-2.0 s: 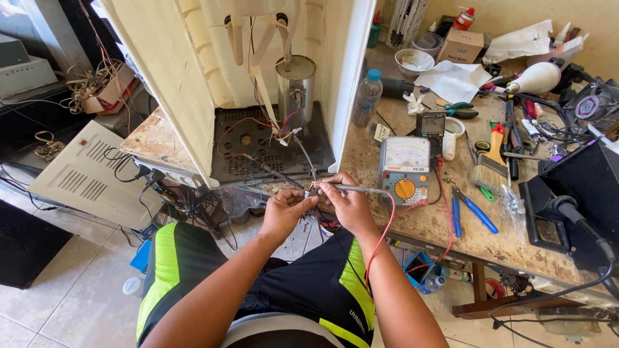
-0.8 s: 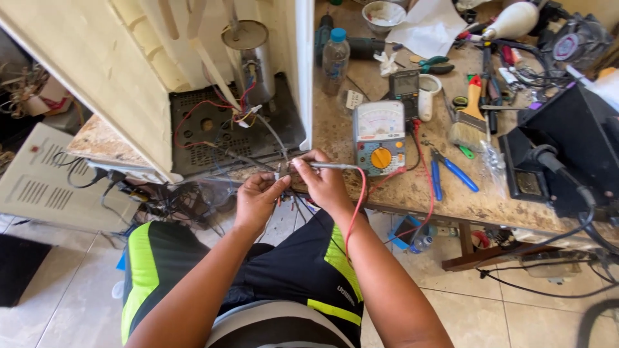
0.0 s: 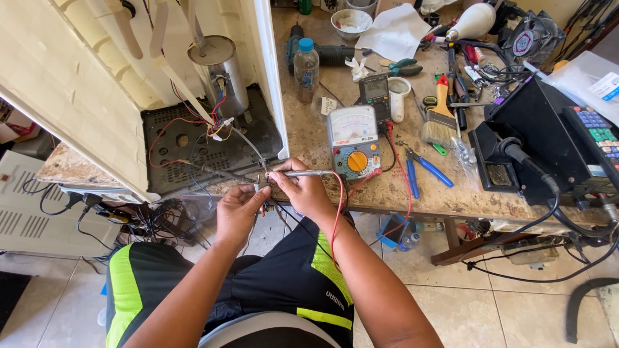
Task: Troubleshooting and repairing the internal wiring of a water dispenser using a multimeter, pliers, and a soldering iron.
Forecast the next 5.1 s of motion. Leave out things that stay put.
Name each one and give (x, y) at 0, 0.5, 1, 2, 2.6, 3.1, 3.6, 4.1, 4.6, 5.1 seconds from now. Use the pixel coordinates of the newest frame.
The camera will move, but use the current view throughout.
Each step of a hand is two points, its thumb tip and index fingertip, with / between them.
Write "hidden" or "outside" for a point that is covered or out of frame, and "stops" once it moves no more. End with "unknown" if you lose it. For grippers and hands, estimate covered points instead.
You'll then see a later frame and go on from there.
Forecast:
blue-handled cutting pliers: (419, 168) (419, 168) (411, 167) (430, 151) (152, 109) (148, 106) (149, 101) (134, 93) (101, 54) (99, 57)
red multimeter probe: (302, 173) (305, 177) (284, 181) (284, 181) (284, 181) hidden hidden hidden hidden hidden
grey power plug with cord: (261, 185) (254, 182) (178, 231) outside hidden hidden hidden hidden hidden hidden
left hand: (267, 190)/(257, 190) (261, 184)/(255, 185) (182, 225)/(189, 226) (127, 81)/(128, 73) (116, 66)/(131, 68) (111, 64)/(128, 68) (112, 67)/(129, 70) (90, 54)/(104, 62) (57, 6)/(61, 15) (58, 13)/(65, 23)
right hand: (274, 173)/(274, 171) (275, 164)/(277, 159) (396, 168)/(409, 166) (428, 148)/(429, 144) (163, 94)/(170, 109) (163, 97)/(167, 110) (162, 94)/(164, 110) (154, 86)/(153, 102) (129, 46)/(134, 71) (123, 46)/(131, 67)

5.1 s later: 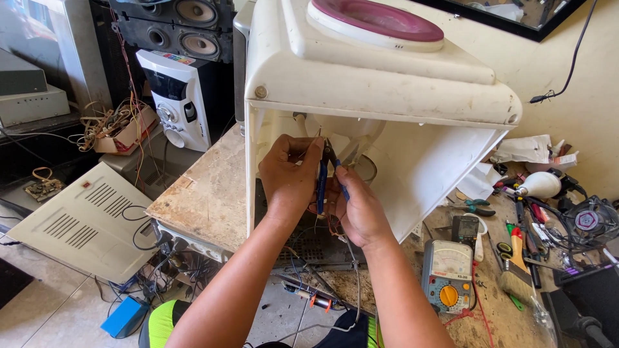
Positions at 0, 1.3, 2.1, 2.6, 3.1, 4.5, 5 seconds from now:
blue-handled cutting pliers: (328, 177) (331, 174) (371, 188) (365, 170) (365, 171) (387, 159) (392, 140)
left hand: (318, 141)/(313, 146) (318, 142)/(314, 152) (291, 311)/(286, 287) (338, 259)/(333, 249) (380, 210)/(366, 217) (377, 138)/(374, 131) (385, 150)/(381, 145)
right hand: (340, 168)/(335, 184) (338, 166)/(334, 181) (357, 193)/(360, 187) (354, 176)/(373, 153) (352, 178)/(372, 156) (379, 159)/(387, 147) (384, 132)/(392, 137)

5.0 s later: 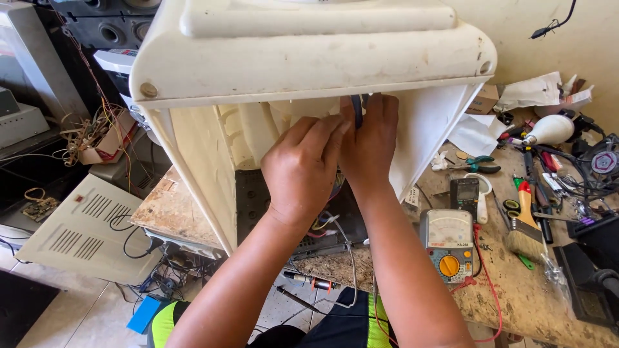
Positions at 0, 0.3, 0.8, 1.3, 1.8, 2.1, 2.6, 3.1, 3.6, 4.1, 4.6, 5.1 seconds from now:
blue-handled cutting pliers: (359, 109) (360, 109) (361, 104) (361, 170) (361, 228) (364, 254) (341, 185) (348, 166) (342, 157) (342, 156) (345, 179) (338, 180)
left hand: (343, 125)/(338, 120) (344, 128)/(340, 122) (353, 113)/(350, 108) (360, 91)/(365, 93) (304, 307)/(306, 305) (280, 318)/(278, 293) (311, 159)/(300, 150) (307, 154)/(288, 156) (307, 156)/(286, 153) (307, 157)/(288, 154) (310, 162)/(298, 150) (296, 166)/(295, 152)
right hand: (347, 102)/(360, 106) (349, 101)/(358, 103) (348, 97)/(352, 92) (348, 100)/(350, 88) (350, 245)/(353, 203) (358, 262)/(358, 225) (341, 169)/(333, 187) (338, 169)/(355, 174) (335, 159)/(353, 180) (338, 154)/(353, 175) (337, 174)/(351, 198) (330, 187)/(348, 181)

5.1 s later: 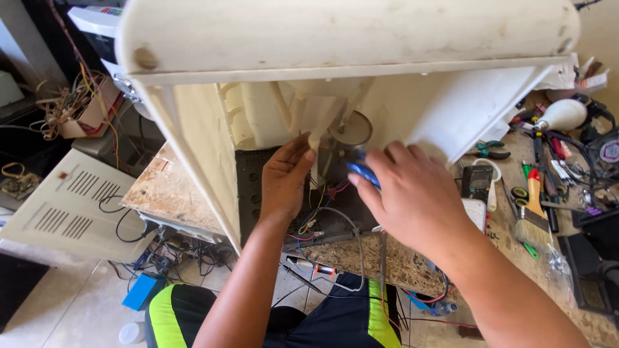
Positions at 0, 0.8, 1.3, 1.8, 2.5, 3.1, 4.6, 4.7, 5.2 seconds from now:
blue-handled cutting pliers: (362, 170) (496, 251) (378, 187) (368, 120) (361, 107) (355, 97) (473, 234) (544, 229) (529, 274)
left hand: (310, 151)/(308, 135) (233, 297)/(233, 288) (271, 167)/(277, 157) (286, 83)/(286, 74) (290, 67)/(288, 68) (288, 76)/(288, 74) (257, 329)/(257, 295) (254, 329)/(249, 300) (275, 320)/(270, 301)
right hand: (354, 178)/(371, 171) (481, 253)/(482, 264) (376, 199)/(387, 192) (365, 142)/(373, 137) (331, 117)/(344, 122) (337, 114)/(347, 119) (463, 241)/(472, 243) (529, 240)/(537, 239) (518, 271)/(537, 273)

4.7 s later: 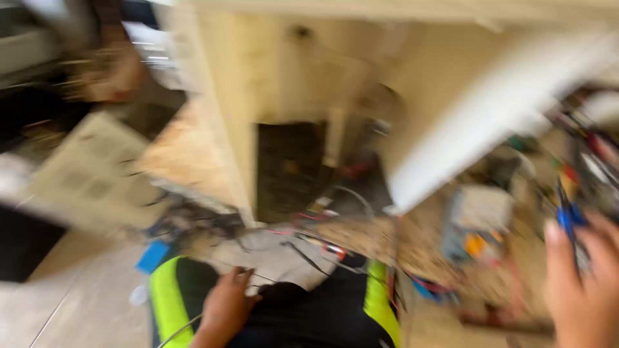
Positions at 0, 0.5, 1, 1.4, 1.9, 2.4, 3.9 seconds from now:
blue-handled cutting pliers: (570, 217) (539, 266) (545, 278) stops
red multimeter probe: (395, 246) (395, 246) (399, 246) (419, 247) (448, 274) (423, 270) (415, 186)
black multimeter probe: (305, 257) (305, 257) (305, 257) (305, 257) (332, 277) (344, 322) (281, 159)
grey power plug with cord: hidden hidden (165, 329) (168, 338) outside outside hidden
white water dispenser: (343, 87) (343, 87) (343, 87) (343, 87) (343, 87) (343, 87) (333, 71)
left hand: (258, 297)/(255, 269) (279, 289)/(275, 272) (182, 306)/(173, 312) (210, 289)/(200, 283) (317, 256)/(318, 260) (329, 303)/(331, 297) (258, 206)/(248, 188)
right hand: (551, 229)/(559, 228) (533, 263)/(552, 268) (382, 259)/(395, 242) (426, 268)/(413, 257) (458, 299)/(449, 285) (426, 290)/(420, 275) (392, 185)/(405, 187)

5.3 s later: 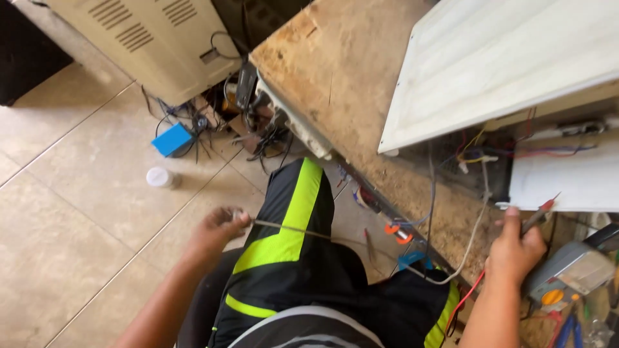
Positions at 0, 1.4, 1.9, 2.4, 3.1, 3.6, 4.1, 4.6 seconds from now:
red multimeter probe: (535, 217) (507, 263) hidden hidden outside outside (433, 327) (423, 324)
grey power plug with cord: (237, 217) (345, 222) (332, 227) (337, 218) (345, 226) (353, 234) (402, 288) (408, 288)
left hand: (246, 218)/(242, 219) (362, 220)/(353, 224) (338, 219)/(345, 217) (340, 207)/(344, 212) (344, 211)/(346, 215) (352, 219)/(353, 223) (394, 274)/(403, 272) (399, 284)/(404, 285)
right hand: (515, 210)/(503, 221) (502, 272)/(493, 274) outside unknown

